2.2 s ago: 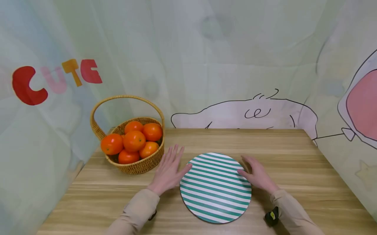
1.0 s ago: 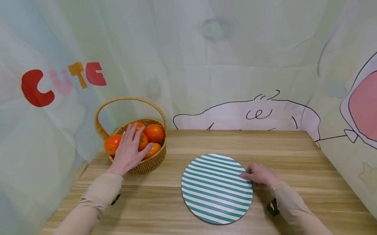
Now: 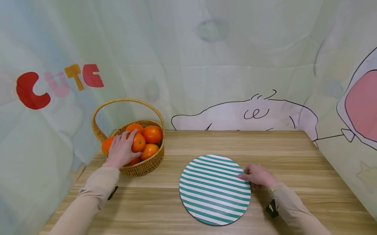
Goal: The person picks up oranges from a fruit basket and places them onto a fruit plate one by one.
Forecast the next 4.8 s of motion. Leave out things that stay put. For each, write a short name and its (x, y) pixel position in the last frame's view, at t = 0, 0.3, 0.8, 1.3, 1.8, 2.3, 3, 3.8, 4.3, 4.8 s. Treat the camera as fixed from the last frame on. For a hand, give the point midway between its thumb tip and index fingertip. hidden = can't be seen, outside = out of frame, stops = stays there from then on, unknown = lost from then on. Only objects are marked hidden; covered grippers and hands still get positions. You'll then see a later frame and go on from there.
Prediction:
orange: (137, 142) (137, 142) (138, 141) (149, 143) (170, 153) (185, 161) (197, 166) (200, 163) stops
left hand: (134, 141) (135, 140) (137, 139) (147, 139) (168, 149) (182, 157) (193, 163) (196, 159) stops

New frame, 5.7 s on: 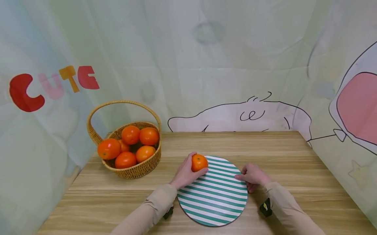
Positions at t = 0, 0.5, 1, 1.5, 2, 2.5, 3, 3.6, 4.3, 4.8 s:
orange: (109, 149) (109, 149) (110, 148) (110, 147) (111, 147) (113, 145) (128, 146) (149, 154) (159, 160) (169, 166)
left hand: (195, 160) (189, 155) (120, 136) (112, 142) (109, 143) (111, 142) (125, 143) (146, 151) (156, 157) (168, 161)

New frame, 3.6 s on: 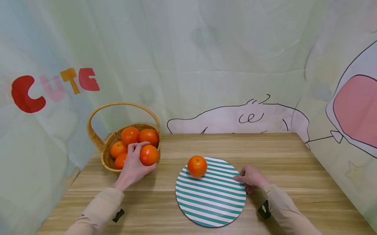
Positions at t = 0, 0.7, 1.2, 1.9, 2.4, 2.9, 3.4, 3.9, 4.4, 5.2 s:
orange: (148, 155) (158, 161) (168, 167) (173, 174) (177, 175) (178, 178) (179, 180) (180, 180) (180, 181) (182, 185)
left hand: (146, 152) (156, 159) (167, 162) (172, 170) (177, 170) (177, 174) (178, 178) (178, 178) (179, 178) (181, 182)

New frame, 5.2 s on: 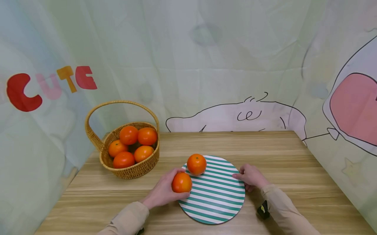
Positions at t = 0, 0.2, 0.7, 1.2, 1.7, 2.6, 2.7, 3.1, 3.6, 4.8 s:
orange: (181, 183) (182, 183) (185, 183) (188, 182) stops
left hand: (181, 180) (181, 181) (184, 181) (187, 179) (187, 177) (187, 178) stops

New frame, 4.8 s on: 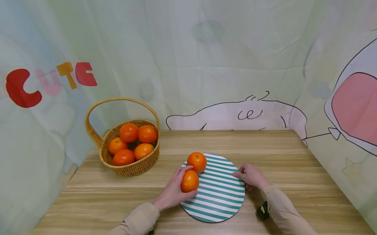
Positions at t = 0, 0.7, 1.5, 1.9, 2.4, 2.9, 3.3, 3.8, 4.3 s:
left hand: (189, 177) (188, 178) (195, 170) (213, 174) (219, 171) (218, 174) (217, 171) (199, 150) (158, 134)

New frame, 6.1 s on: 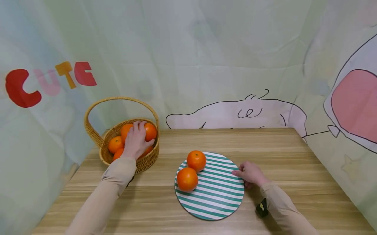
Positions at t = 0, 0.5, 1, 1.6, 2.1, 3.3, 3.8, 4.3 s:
orange: (148, 132) (152, 137) (178, 148) (206, 160) (214, 173) stops
left hand: (143, 131) (149, 135) (174, 146) (201, 161) (210, 173) (210, 177) stops

